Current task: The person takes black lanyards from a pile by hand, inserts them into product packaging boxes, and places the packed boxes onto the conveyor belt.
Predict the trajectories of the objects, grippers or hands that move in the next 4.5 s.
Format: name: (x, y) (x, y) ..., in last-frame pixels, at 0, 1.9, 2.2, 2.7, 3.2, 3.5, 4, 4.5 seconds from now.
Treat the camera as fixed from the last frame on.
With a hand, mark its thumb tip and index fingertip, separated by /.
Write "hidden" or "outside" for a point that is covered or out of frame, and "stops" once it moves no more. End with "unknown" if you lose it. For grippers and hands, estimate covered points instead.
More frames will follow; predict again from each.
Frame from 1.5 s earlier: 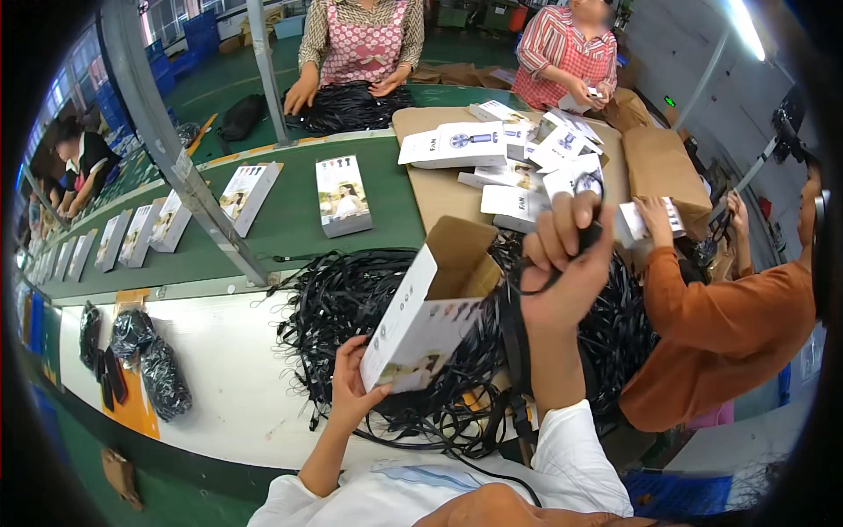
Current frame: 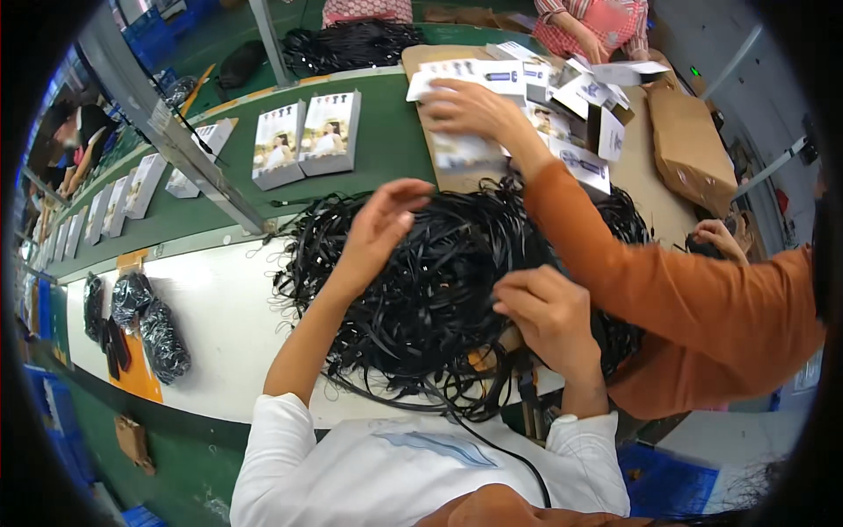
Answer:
white fan packaging box: (577, 165) (577, 165) (557, 158) (374, 276) (384, 353) (374, 365) (388, 378) (379, 248)
black lanyard: (498, 300) (537, 255) (513, 265) (579, 247) (425, 282) hidden hidden hidden
left hand: (411, 215)/(416, 183) (495, 167)/(480, 142) (497, 141)/(486, 132) (311, 170)/(313, 112) (418, 247)/(433, 223) (428, 235)/(449, 214) (391, 283)/(418, 267) (359, 323)/(333, 273)
right hand: (499, 306)/(505, 296) (547, 242)/(537, 259) (520, 247)/(510, 261) (597, 231)/(580, 259) (491, 191)/(461, 239) (397, 366)/(402, 303) (425, 376)/(427, 356) (439, 242)/(448, 210)

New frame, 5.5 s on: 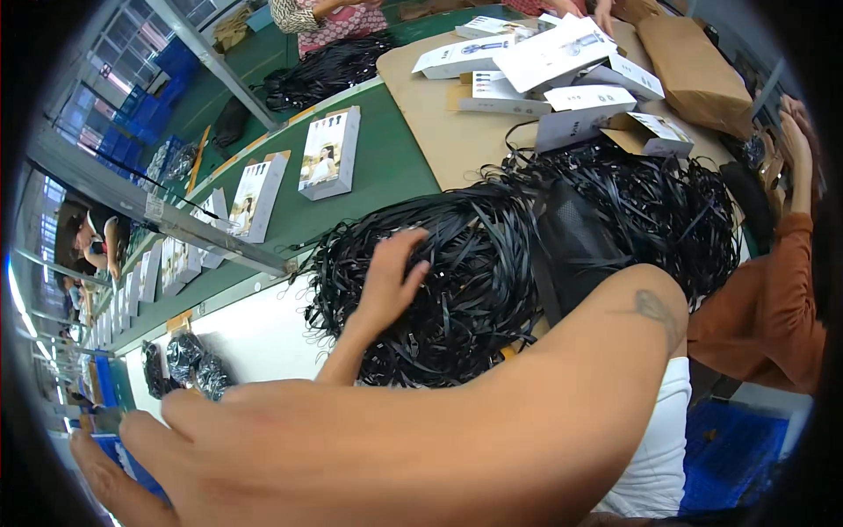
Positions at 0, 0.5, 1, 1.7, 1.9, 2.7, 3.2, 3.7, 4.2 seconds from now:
black lanyard: hidden hidden hidden (401, 298) (387, 307) (327, 344) (331, 343) (317, 350) (342, 320)
left hand: (425, 266)/(425, 236) (439, 288)/(443, 271) (432, 293)/(433, 273) (402, 302)/(407, 281) (390, 305)/(394, 287) (290, 352)/(272, 345) (288, 356)/(271, 348) (291, 366)/(275, 356) (328, 337)/(308, 322)
right hand: (337, 486)/(249, 396) (380, 489)/(300, 383) (446, 378)/(438, 207) (438, 412)/(453, 253) (272, 409)/(241, 278) (367, 453)/(362, 349) (318, 321)/(333, 179) (203, 446)/(185, 295) (278, 424)/(219, 307)

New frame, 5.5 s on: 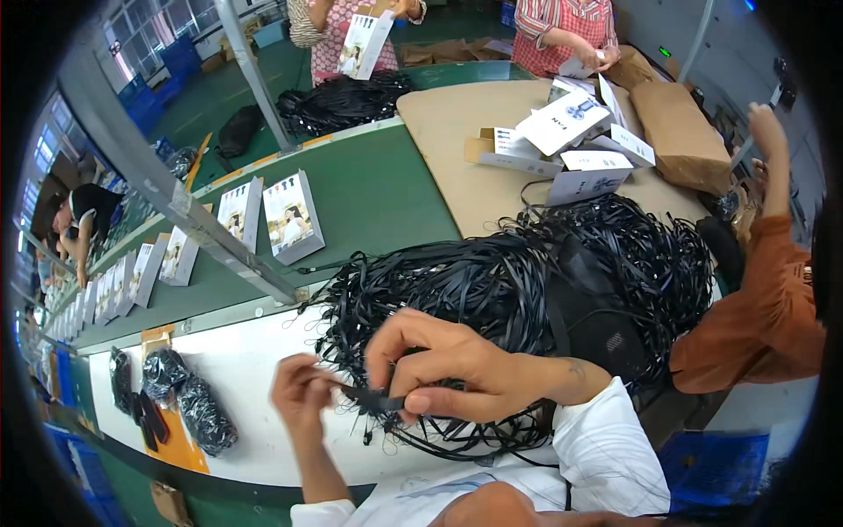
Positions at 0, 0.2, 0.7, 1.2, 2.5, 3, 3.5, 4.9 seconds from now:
black lanyard: (371, 398) (397, 407) (478, 387) (438, 348) hidden hidden hidden hidden
left hand: (320, 378)/(311, 359) (424, 396)/(414, 334) (370, 417)/(361, 372) (407, 367)/(407, 332) (370, 471)/(396, 412) (359, 434)/(341, 406) (455, 471)/(443, 435) (404, 357)/(414, 336)
right hand: (412, 406)/(410, 404) (422, 418)/(395, 441) (687, 283)/(640, 280) (495, 407)/(450, 296) (432, 430)/(408, 407) (556, 68)/(513, 61) (666, 272)/(667, 249) (480, 352)/(474, 373)

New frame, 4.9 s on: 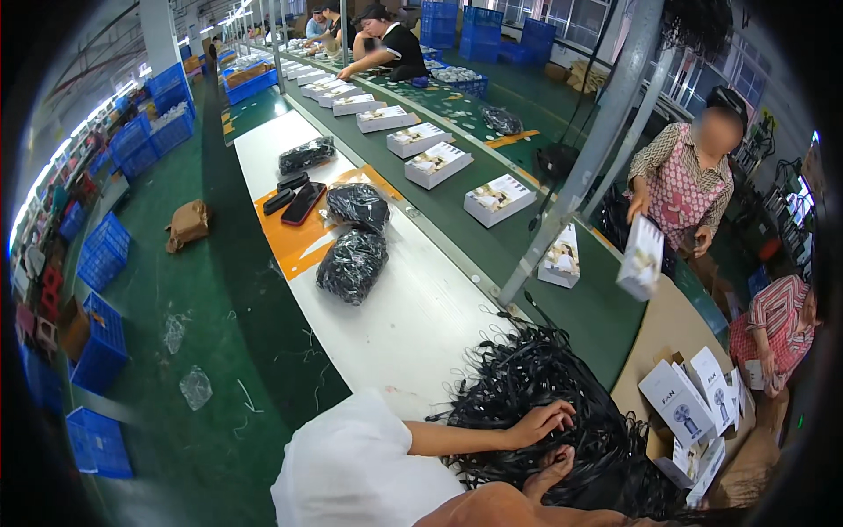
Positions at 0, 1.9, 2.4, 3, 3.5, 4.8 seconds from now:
white fan packaging box: hidden (688, 409) (670, 390) (663, 401) (649, 384) (575, 422)
left hand: (564, 416)/(572, 412) (556, 411)/(562, 411) (548, 416)/(554, 414) (510, 394)/(519, 391) (505, 391)/(512, 388) (477, 410)/(482, 389)
right hand: (575, 447)/(560, 453) (637, 415)/(647, 410) (691, 353)/(677, 333) (622, 292)/(602, 277) (626, 381)/(627, 379) (602, 414)/(604, 403)

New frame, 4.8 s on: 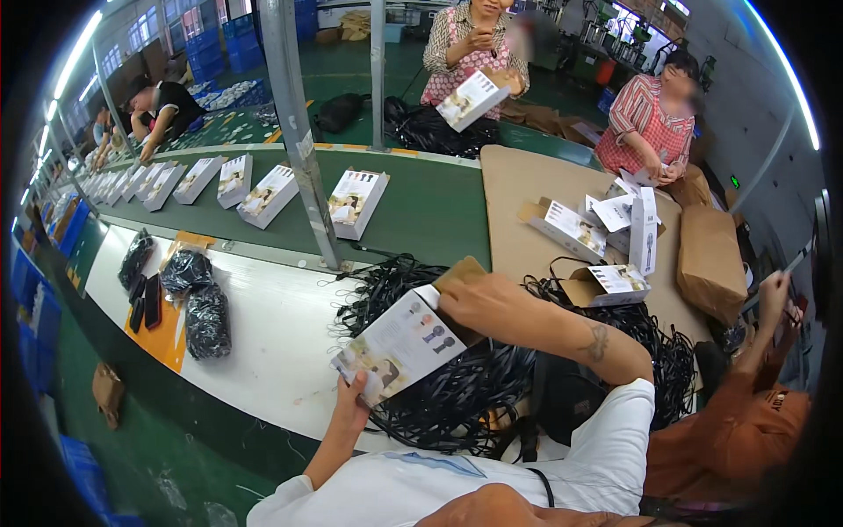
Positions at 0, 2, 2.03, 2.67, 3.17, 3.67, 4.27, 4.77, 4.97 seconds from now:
white fan packaging box: (408, 336) (416, 264) (414, 255) (268, 191) stops
white fan packaging box: hidden (648, 273) (648, 273) (648, 273) (648, 273) (648, 273) (648, 273) (615, 249) (551, 288)
black lanyard: hidden hidden hidden hidden (512, 368) (449, 379) (581, 249) (608, 248) (626, 296)
left hand: (361, 373)/(363, 351) (368, 309)/(367, 294) (365, 297)/(365, 284) (444, 255)/(456, 251) (430, 351)/(440, 341) (444, 358)/(470, 339) (436, 352)/(429, 325) (417, 334)/(400, 298) (446, 342)/(416, 271)
right hand: (467, 305)/(459, 294) (486, 309)/(494, 279) (490, 306)/(501, 276) (474, 371)/(476, 366) (652, 346)/(630, 361) (430, 392)/(427, 391) (566, 247)/(594, 240) (605, 259)/(612, 237) (602, 303)/(593, 267)

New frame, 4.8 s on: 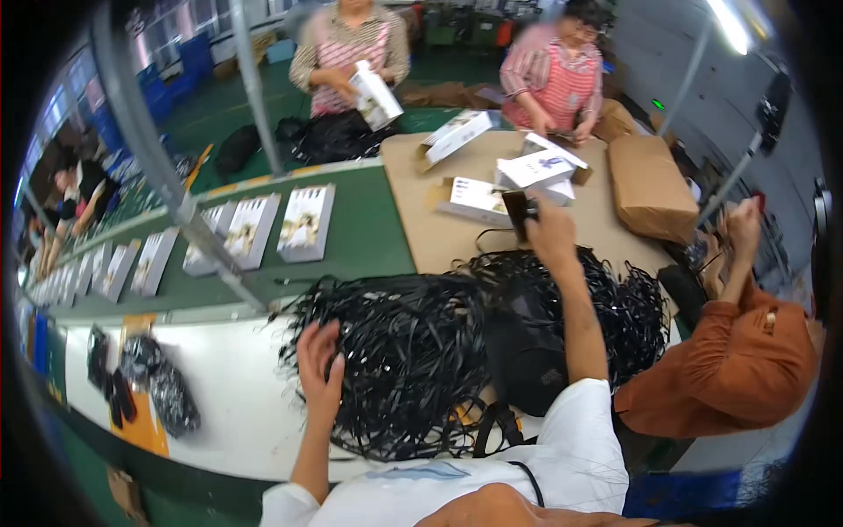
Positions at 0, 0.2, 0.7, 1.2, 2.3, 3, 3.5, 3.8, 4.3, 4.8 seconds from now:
white fan packaging box: (524, 211) (405, 296) (291, 436) (288, 407) (332, 386) (334, 402) (330, 394) stops
black lanyard: (529, 208) (549, 260) hidden hidden hidden hidden hidden hidden hidden hidden
black lanyard: hidden hidden hidden hidden hidden (413, 368) (394, 370) stops
left hand: (343, 358)/(316, 326) (364, 362)/(308, 299) (353, 423)/(326, 382) (323, 437)/(286, 374) (309, 412)/(301, 378) (335, 396)/(314, 363) (382, 377)/(381, 350) (370, 369)/(380, 351) (357, 356)/(369, 347) (384, 362)/(378, 343)
right hand: (529, 221)/(530, 195) (522, 276)/(501, 238) (413, 327)/(403, 327) (377, 372)/(354, 301) (411, 378)/(401, 347) (418, 366)/(409, 369) (412, 359)/(409, 362) (407, 359)/(404, 362) (395, 374)/(394, 374) (391, 384)/(393, 379)

